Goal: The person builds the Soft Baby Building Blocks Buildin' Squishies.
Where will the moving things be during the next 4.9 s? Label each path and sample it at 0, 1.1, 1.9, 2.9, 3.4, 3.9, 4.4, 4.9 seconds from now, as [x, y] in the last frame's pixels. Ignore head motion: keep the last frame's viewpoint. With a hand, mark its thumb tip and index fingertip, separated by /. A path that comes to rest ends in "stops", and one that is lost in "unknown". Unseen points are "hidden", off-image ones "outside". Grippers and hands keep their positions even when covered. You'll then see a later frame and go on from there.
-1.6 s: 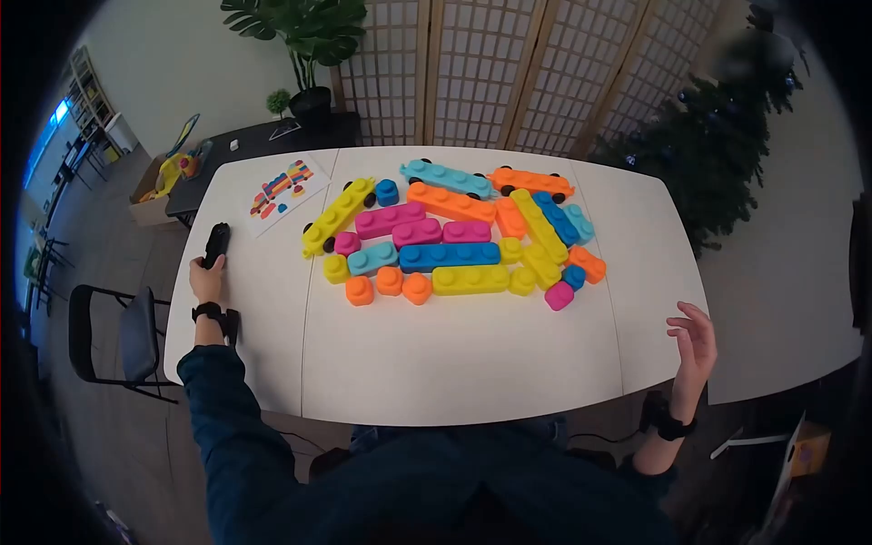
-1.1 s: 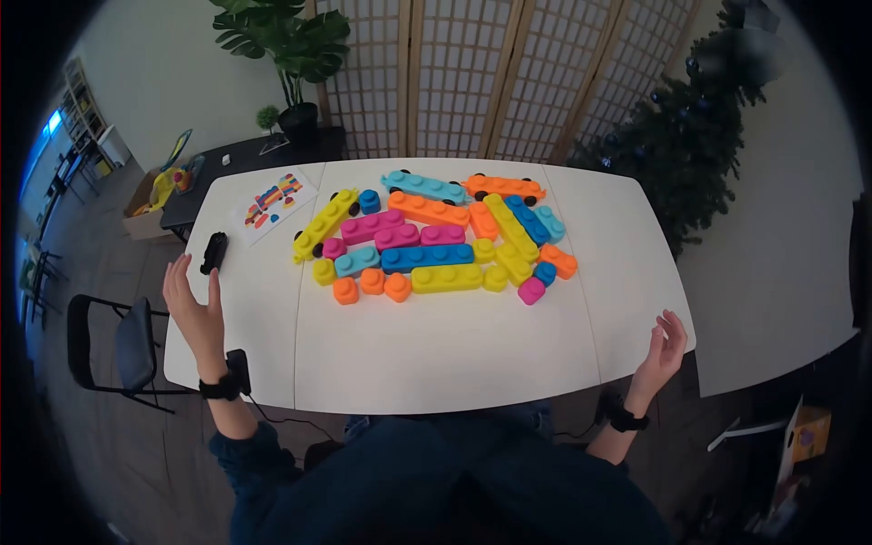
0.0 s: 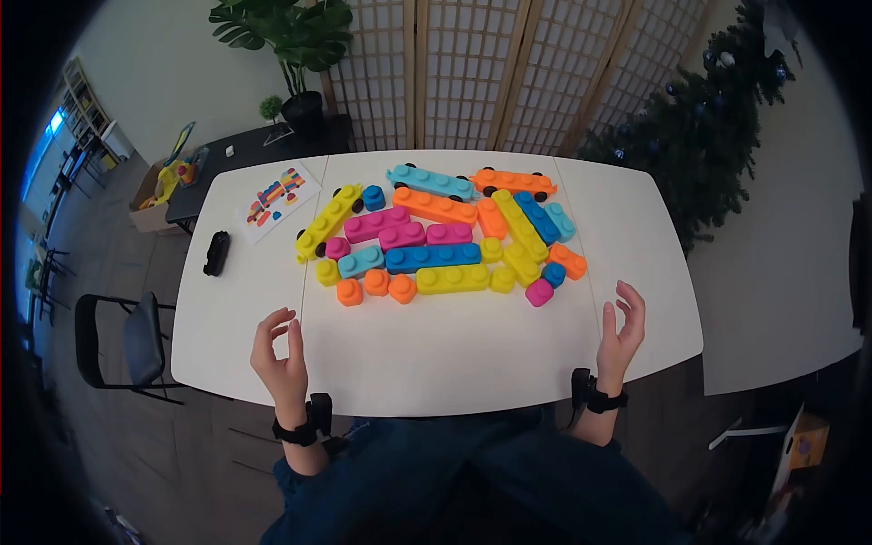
yellow wheeled base block: [328, 221] [328, 221] [317, 215] [466, 326] [460, 323] stops
left hand: [291, 319]/[287, 308] [289, 287]/[269, 264] [313, 238]/[301, 216] [438, 341]/[448, 309] [427, 340]/[431, 301] [430, 336]/[432, 305] [390, 300]/[389, 275] [335, 250]/[332, 233]
right hand: [608, 301]/[621, 284] [599, 298]/[611, 279] [588, 309]/[601, 287] [506, 332]/[503, 309] [504, 327]/[503, 308] stops

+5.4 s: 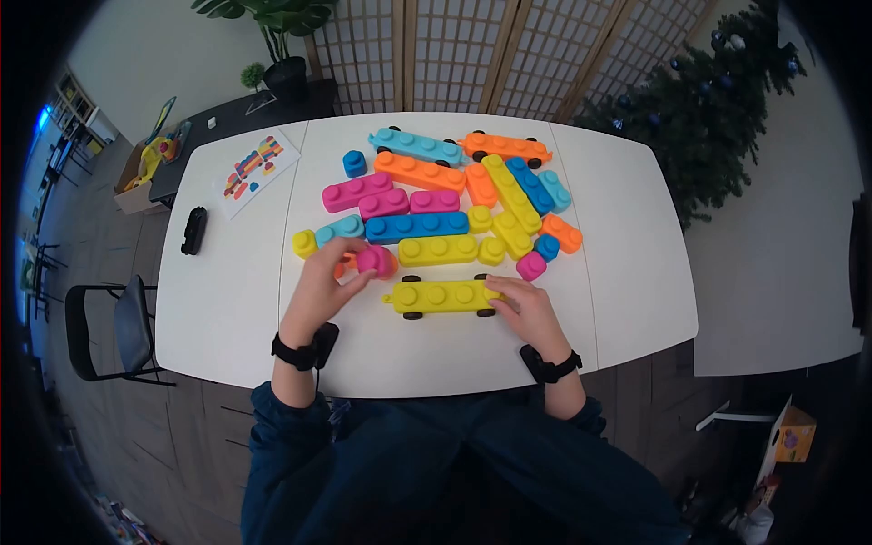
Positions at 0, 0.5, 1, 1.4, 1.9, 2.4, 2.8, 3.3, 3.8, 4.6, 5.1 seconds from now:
pink single-stud block: [372, 260] [406, 293] stops
pink three-stud block: [357, 189] [357, 189] [357, 189] [357, 189] [357, 189] [352, 188] [417, 230] [462, 275] [471, 290] [463, 293] [462, 292]
left hand: [372, 269]/[362, 243] [406, 304]/[402, 280] [407, 302]/[405, 276] [408, 300]/[405, 279] [327, 210]/[318, 183] [330, 198]/[327, 181] [382, 241]/[381, 216] [429, 283]/[429, 260] [405, 304]/[408, 270] stops
right hand: [492, 299]/[489, 282] [492, 300]/[489, 281] [492, 299]/[490, 281] [492, 300]/[489, 280] [492, 300]/[490, 281] [493, 299]/[490, 281] [489, 291]/[495, 256] [487, 292]/[496, 250] [496, 304]/[499, 270] [474, 306]/[474, 275] [480, 304]/[480, 272]

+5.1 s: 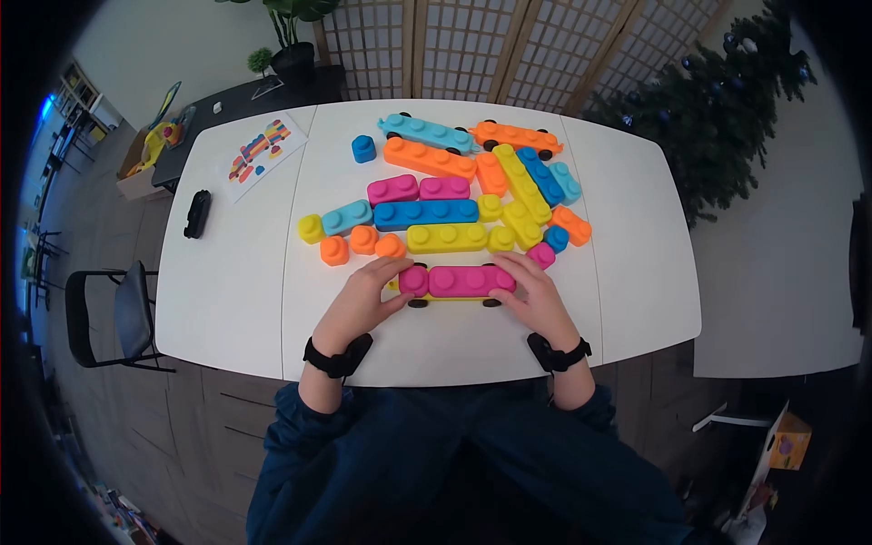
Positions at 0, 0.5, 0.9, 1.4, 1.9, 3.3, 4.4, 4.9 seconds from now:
yellow single-stud block: [311, 229] [311, 229] [311, 229] [308, 227] [432, 269] hidden [436, 279] [435, 271]
light blue two-stud block: [346, 217] [346, 217] [346, 217] [346, 217] [346, 217] [346, 217] [462, 249] [486, 263]
left hand: [409, 295]/[413, 263] [406, 289]/[406, 256] [355, 254]/[350, 217] [308, 237]/[304, 209] [426, 286]/[437, 251] [405, 259]/[400, 217] [440, 259]/[444, 229] [425, 285]/[427, 244]
right hand: [489, 293]/[490, 261] [509, 278]/[510, 259] [508, 276]/[510, 255] [503, 278]/[503, 260] [494, 278]/[496, 259] unknown

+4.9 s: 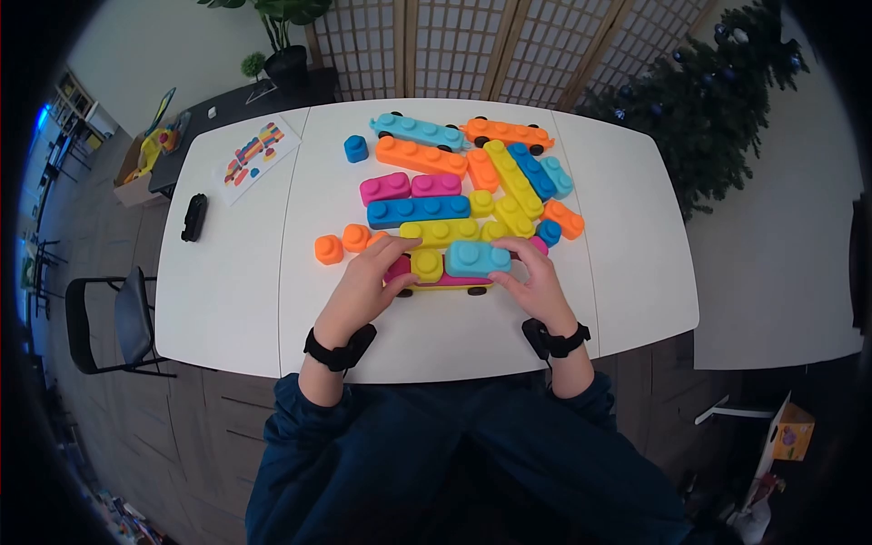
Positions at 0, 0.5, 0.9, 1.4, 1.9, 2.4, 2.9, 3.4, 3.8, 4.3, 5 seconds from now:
yellow wheeled base block: [440, 287] [440, 287] [440, 286] [437, 287] [437, 286] [459, 286] [447, 286] [434, 286] [431, 286] [452, 286] [443, 286]
light blue two-stud block: [478, 258] [473, 263] [473, 263] [474, 263] [472, 263] [481, 265] [480, 265] [478, 265] [475, 264] [480, 264] [464, 277]
orange single-stud block: [328, 249] [328, 249] [328, 249] [330, 250] [346, 234] [458, 258] [458, 258] [455, 259] stops
orange single-stud block: [356, 237] [356, 237] [356, 237] [356, 237] [356, 237] [356, 237] [356, 237] [357, 238] [375, 220] [471, 243] [485, 258]
left hand: [417, 280]/[418, 239] [415, 276]/[415, 250] [415, 275]/[416, 249] [339, 257]/[334, 225] [349, 246]/[347, 214] [458, 273]/[464, 235] [451, 273]/[459, 231] [355, 248]/[363, 220] [383, 236]/[381, 201] [467, 271]/[467, 217] [431, 277]/[444, 234]

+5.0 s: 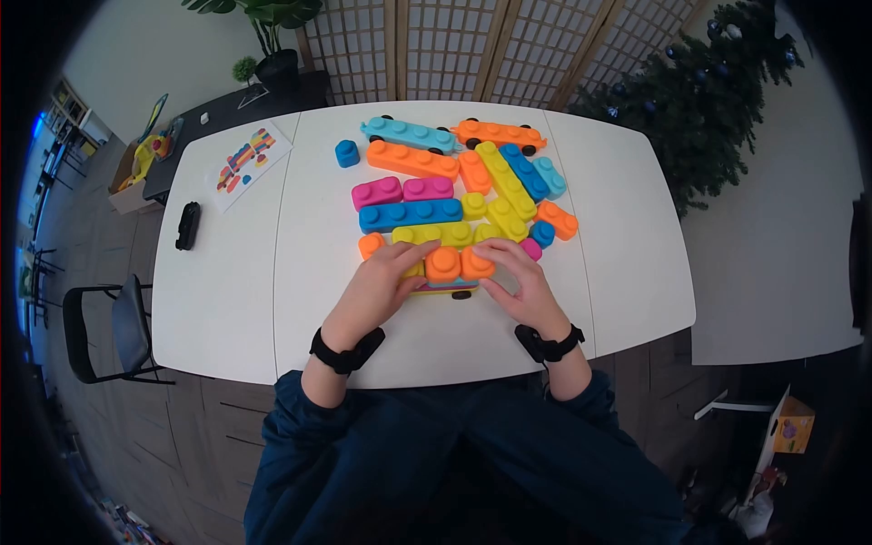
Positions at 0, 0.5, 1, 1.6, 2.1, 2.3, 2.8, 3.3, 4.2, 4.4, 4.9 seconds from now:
yellow wheeled base block: [436, 292] [434, 293] [430, 298] [347, 232] [318, 204] stops
pink three-stud block: [444, 287] [447, 288] [441, 295] [348, 227] [322, 190] stops
yellow single-stud block: [414, 268] [413, 271] [407, 279] [294, 238] [285, 191] [289, 186] stops
light blue two-stud block: [456, 282] [463, 283] [456, 286] [343, 221] [323, 173] [326, 170] stops
orange single-stud block: [443, 264] [446, 263] [440, 269] [315, 212] [298, 163] [304, 160] stops
orange single-stud block: [477, 263] [482, 260] [476, 265] [350, 190] [321, 144] [327, 142] stops
light blue wheeled base block: [409, 135] [409, 135] [409, 135] [409, 135] [409, 135] [409, 135] [409, 135] [409, 135] [399, 131] [402, 127] [443, 190]
left hand: [424, 283]/[436, 239] [415, 290]/[419, 247] [406, 297]/[413, 251] [317, 251]/[298, 201] [301, 208]/[285, 171] [304, 206]/[291, 170] [310, 209]/[277, 165] [353, 257]/[336, 228] [339, 271]/[330, 251] [340, 269]/[332, 249] [354, 267]/[340, 238]
right hand: [484, 280]/[474, 248] [469, 286]/[472, 245] [466, 289]/[469, 248] [456, 280]/[464, 222] [467, 290]/[471, 242] [471, 289]/[477, 238] [491, 255]/[496, 216] [448, 142]/[454, 130] [415, 146]/[419, 125] [418, 140]/[421, 117] [473, 217]/[472, 176]

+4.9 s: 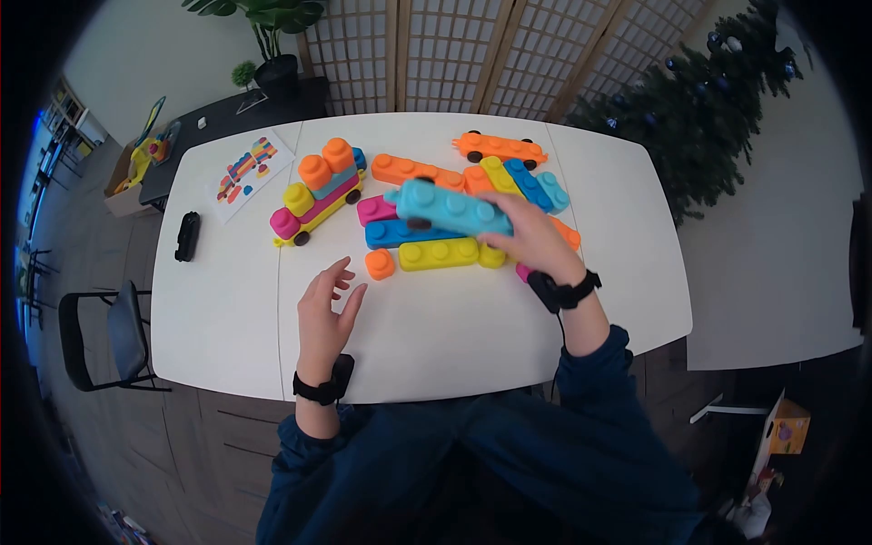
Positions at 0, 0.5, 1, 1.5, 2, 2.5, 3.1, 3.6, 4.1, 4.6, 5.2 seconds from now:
light blue wheeled base block: [452, 210] [445, 305] [452, 302] [452, 299] [455, 301] [451, 297] [451, 299] [454, 310] stops
orange four-stud block: [417, 172] [417, 172] [417, 172] [417, 172] [417, 172] [415, 174] [453, 256] [456, 292] stops
left hand: [362, 284]/[348, 256] [411, 324]/[409, 282] [416, 318]/[413, 283] unknown
right hand: [481, 235]/[480, 194] [474, 314]/[467, 283] [489, 304]/[493, 282] [490, 302]/[496, 283] [491, 228]/[497, 207] [452, 182]/[457, 174] [505, 253]/[507, 228] [501, 292]/[501, 270] [491, 296]/[494, 274] stops

